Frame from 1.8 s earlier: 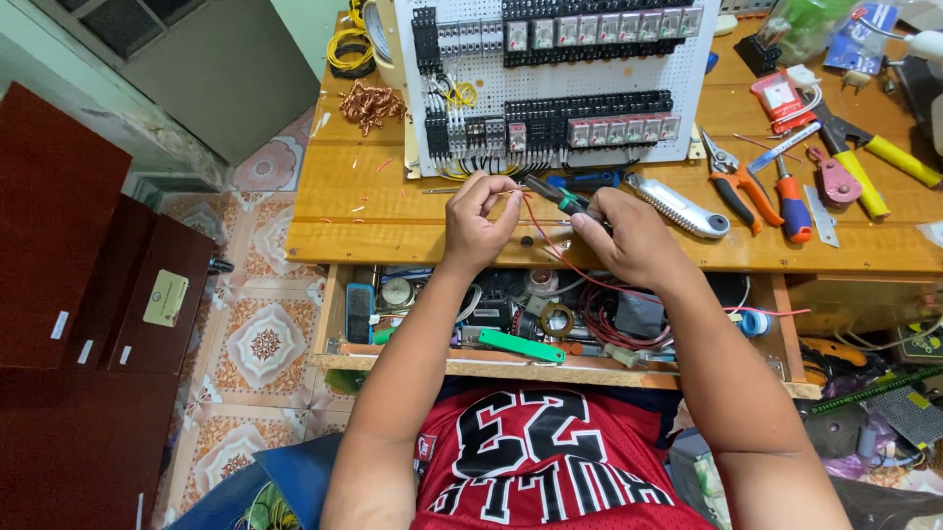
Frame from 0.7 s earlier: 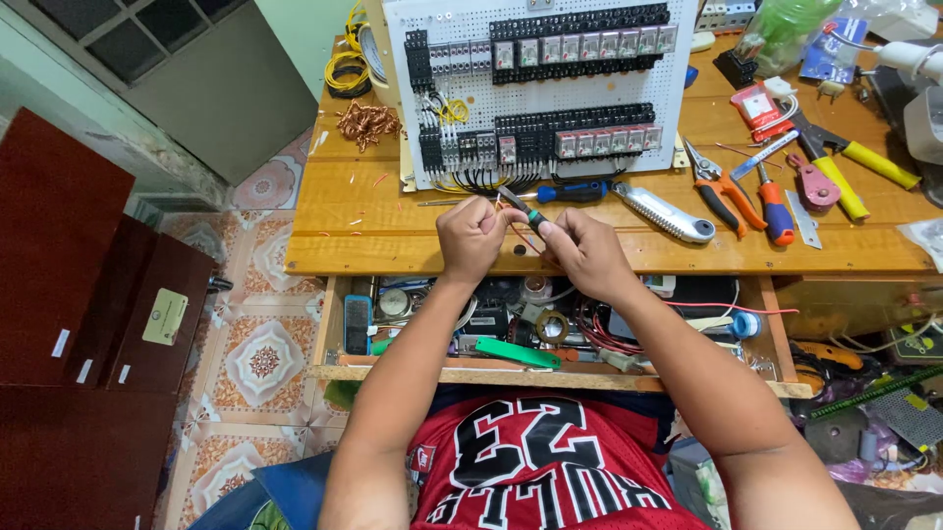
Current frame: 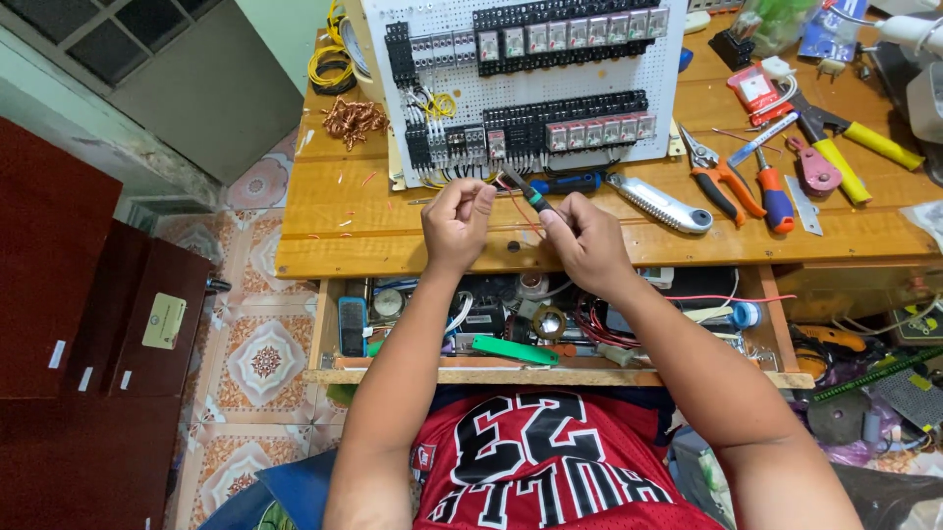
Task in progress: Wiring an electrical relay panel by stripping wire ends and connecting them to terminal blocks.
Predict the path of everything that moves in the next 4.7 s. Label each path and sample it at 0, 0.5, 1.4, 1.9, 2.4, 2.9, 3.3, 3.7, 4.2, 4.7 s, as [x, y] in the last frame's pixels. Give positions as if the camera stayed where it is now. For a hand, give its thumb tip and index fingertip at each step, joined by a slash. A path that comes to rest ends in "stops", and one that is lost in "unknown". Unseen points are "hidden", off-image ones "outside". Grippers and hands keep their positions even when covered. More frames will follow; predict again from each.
green and black pliers: [535, 197] [542, 202] [540, 212] [526, 209] [518, 207] [509, 205] [504, 202] [523, 192] [527, 192] [532, 195]
long red wire: [528, 222] [531, 226] [672, 301] [655, 287] [641, 286] [635, 277] [633, 272] [643, 280] [644, 284] [650, 286]
left hand: [494, 189]/[488, 197] [486, 189]/[492, 187] [495, 197]/[499, 195] [487, 191]/[491, 198] [488, 191]/[490, 197] [482, 188]/[484, 193] [471, 186]/[474, 191] [471, 181]/[477, 191] [471, 194]/[482, 208] [482, 207]/[492, 208]
right hand: [544, 214]/[559, 230] [548, 216]/[566, 223] [539, 231]/[562, 228] [531, 222]/[553, 234] [527, 219]/[539, 237] [518, 210]/[526, 242] [516, 208]/[524, 239] [532, 202]/[533, 226] [538, 202]/[537, 226] [542, 205]/[541, 226]

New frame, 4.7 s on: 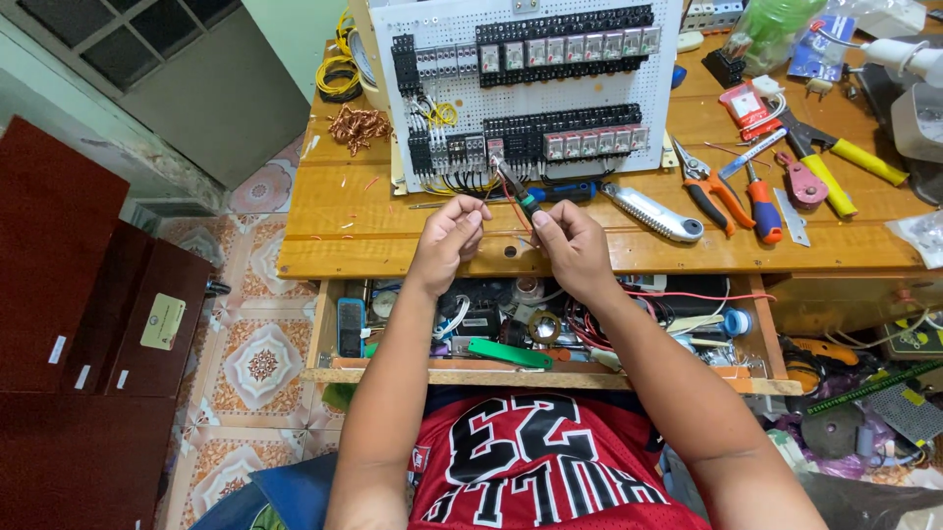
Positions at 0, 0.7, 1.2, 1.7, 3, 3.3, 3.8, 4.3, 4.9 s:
green and black pliers: [528, 202] [525, 203] [513, 217] [511, 218] [515, 218] [514, 222] [511, 218] [621, 130] [560, 218]
long red wire: [641, 293] [641, 299] [648, 309] [639, 300] [650, 322] [640, 317] [632, 299] [625, 326] [541, 309]
left hand: [479, 213]/[489, 214] [475, 210]/[461, 236] [450, 208]/[489, 217] [430, 209]/[481, 200] [481, 209]/[470, 236] [489, 214]/[479, 239] [496, 224]/[487, 249] [585, 332]/[578, 344] [437, 266]/[433, 300]
right hand: [537, 212]/[536, 232] [530, 217]/[534, 239] [515, 231]/[522, 250] [514, 228]/[516, 252] [521, 232]/[536, 246] [519, 234]/[536, 250] [520, 229]/[531, 252] [636, 144]/[623, 169] [564, 233]/[585, 224]

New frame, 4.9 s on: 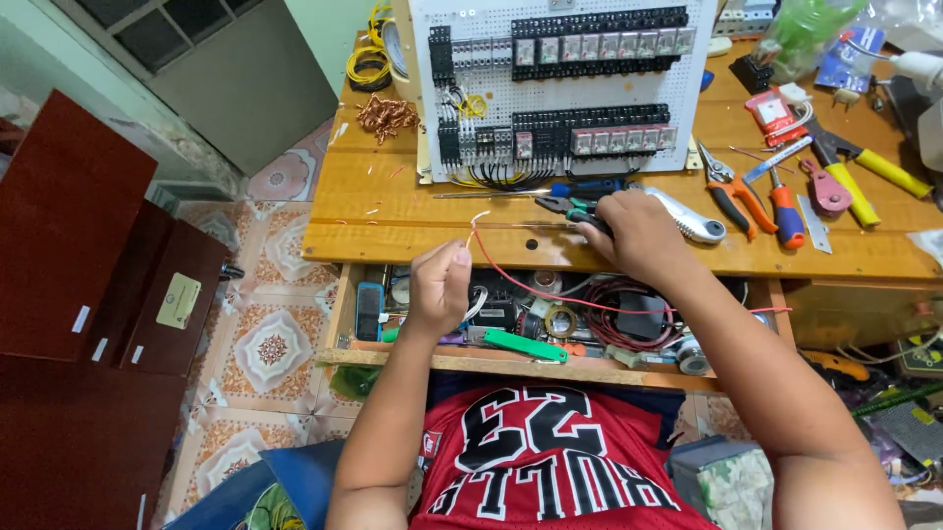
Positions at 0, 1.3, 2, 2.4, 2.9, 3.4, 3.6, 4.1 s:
green and black pliers: [579, 212] [554, 207] stops
long red wire: [560, 297] [557, 289] [603, 328] [638, 188] [709, 256] [702, 253] [705, 250] hidden
left hand: [460, 250]/[454, 284] [545, 203]/[501, 226] [507, 182]/[495, 223] [491, 176]/[484, 218] [463, 157]/[493, 176] [507, 182]/[519, 202] [531, 204]/[542, 226] [379, 167]/[392, 183]
right hand: [583, 227]/[604, 218] [529, 239]/[551, 259] [527, 249]/[541, 269] [553, 292]/[566, 312] [622, 161]/[620, 186] [586, 181]/[591, 206] [590, 193]/[602, 219] [732, 150]/[719, 197]

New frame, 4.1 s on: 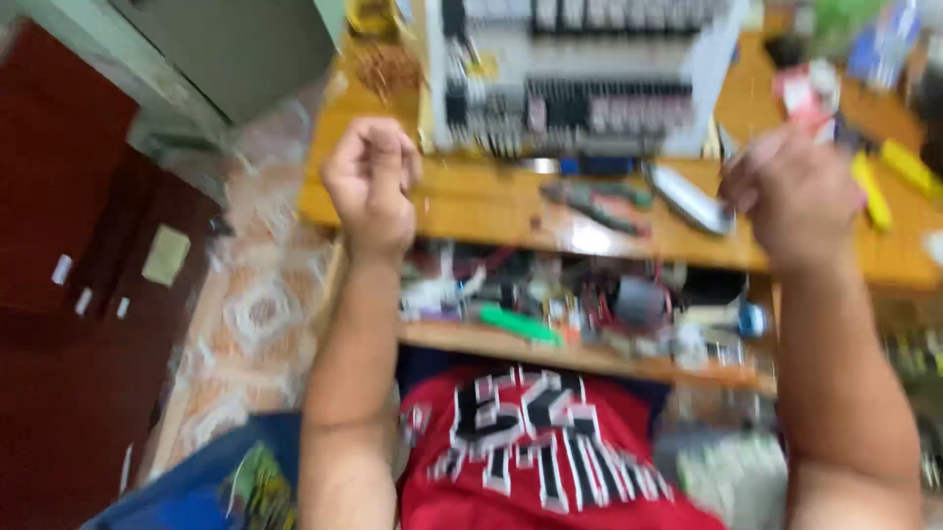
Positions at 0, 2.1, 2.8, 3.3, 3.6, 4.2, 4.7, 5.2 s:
long red wire: hidden [701, 263] [570, 250] [762, 332] [763, 334] [762, 330] [588, 223] [588, 216]
left hand: [387, 132]/[399, 150] [399, 123]/[428, 145] [482, 95]/[505, 134] [503, 162]/[496, 199] [557, 167]/[552, 163] [583, 192]/[588, 194] [537, 172]/[548, 176] [474, 140]/[484, 148]
right hand: [764, 141]/[743, 191] [923, 335]/[896, 353] [552, 210]/[525, 206] [585, 170]/[575, 160] [569, 181]/[571, 171] [586, 181]/[584, 180] [572, 176]/[570, 162] [590, 221]/[597, 188]

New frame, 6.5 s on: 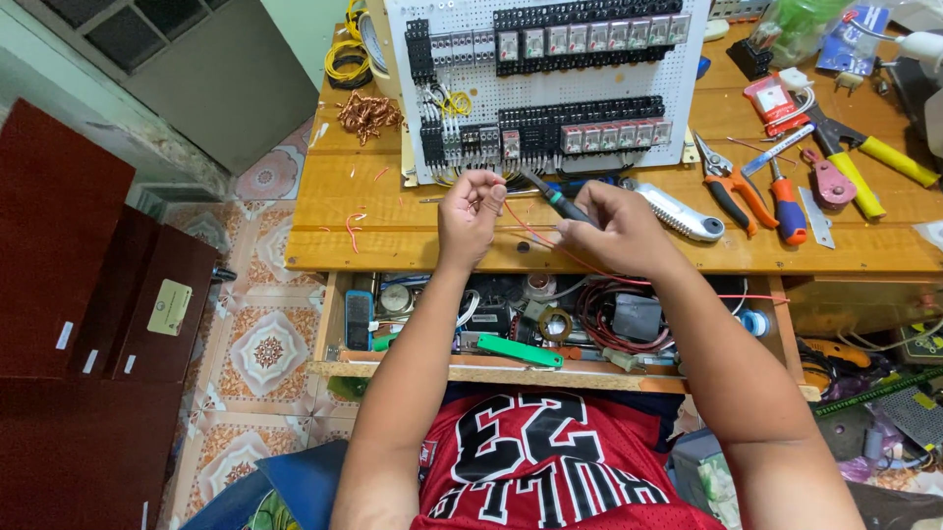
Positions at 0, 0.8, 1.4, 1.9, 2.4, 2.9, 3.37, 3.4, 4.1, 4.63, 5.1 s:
green and black pliers: [558, 199] [542, 207] [546, 203] [538, 202] [592, 153] [395, 196] [386, 189] [383, 185] [581, 205] [583, 210] [577, 213]
long red wire: [589, 266] [547, 251] [700, 288] [695, 297] [601, 294] [621, 335] [778, 336] [779, 336] [590, 289] [585, 281] [596, 296]
left hand: [501, 185]/[499, 180] [501, 187]/[501, 186] [522, 197]/[503, 185] [533, 200]/[495, 216] [554, 210]/[537, 212] [521, 197]/[516, 199] [507, 192]/[512, 193] [506, 192]/[512, 193] [523, 210]/[527, 198] [524, 201]/[526, 195] [535, 203]/[536, 201]
right hand: [566, 227]/[581, 225] [547, 227]/[570, 221] [548, 227]/[574, 223] [551, 214]/[560, 220] [587, 177]/[597, 190] [419, 210]/[426, 192] [417, 199]/[416, 178] [419, 201]/[418, 175] [603, 226]/[627, 215] [599, 230]/[617, 215] [575, 225]/[584, 206]

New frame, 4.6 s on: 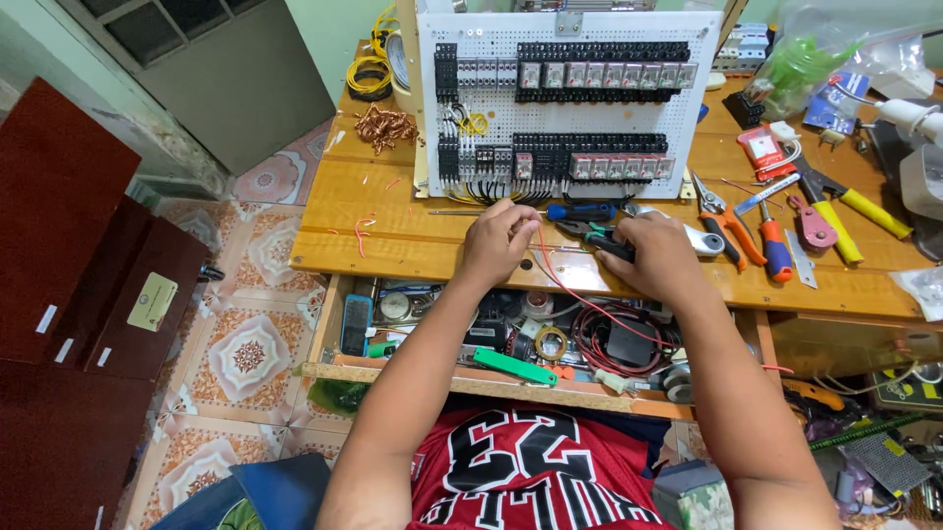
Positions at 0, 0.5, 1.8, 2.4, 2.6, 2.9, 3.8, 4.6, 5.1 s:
green and black pliers: [597, 236] [597, 236] [628, 234] stops
long red wire: [589, 305] [601, 320] [735, 363] [695, 309] [700, 304] [708, 309] [712, 306] [707, 299] [609, 264]
left hand: [536, 224]/[538, 219] [548, 227]/[549, 225] [563, 254]/[568, 253] [566, 245]/[566, 252] [555, 238]/[566, 238] [495, 192]/[502, 178] [582, 242]/[580, 217] [569, 237]/[571, 254] [555, 233]/[556, 245]
right hand: [604, 258]/[621, 245] [583, 250]/[593, 233] [566, 249]/[566, 245] [559, 256]/[563, 232] [577, 241]/[578, 235] [587, 233]/[587, 233] [584, 237]/[586, 236] [574, 244]/[575, 241] [601, 232]/[604, 225]

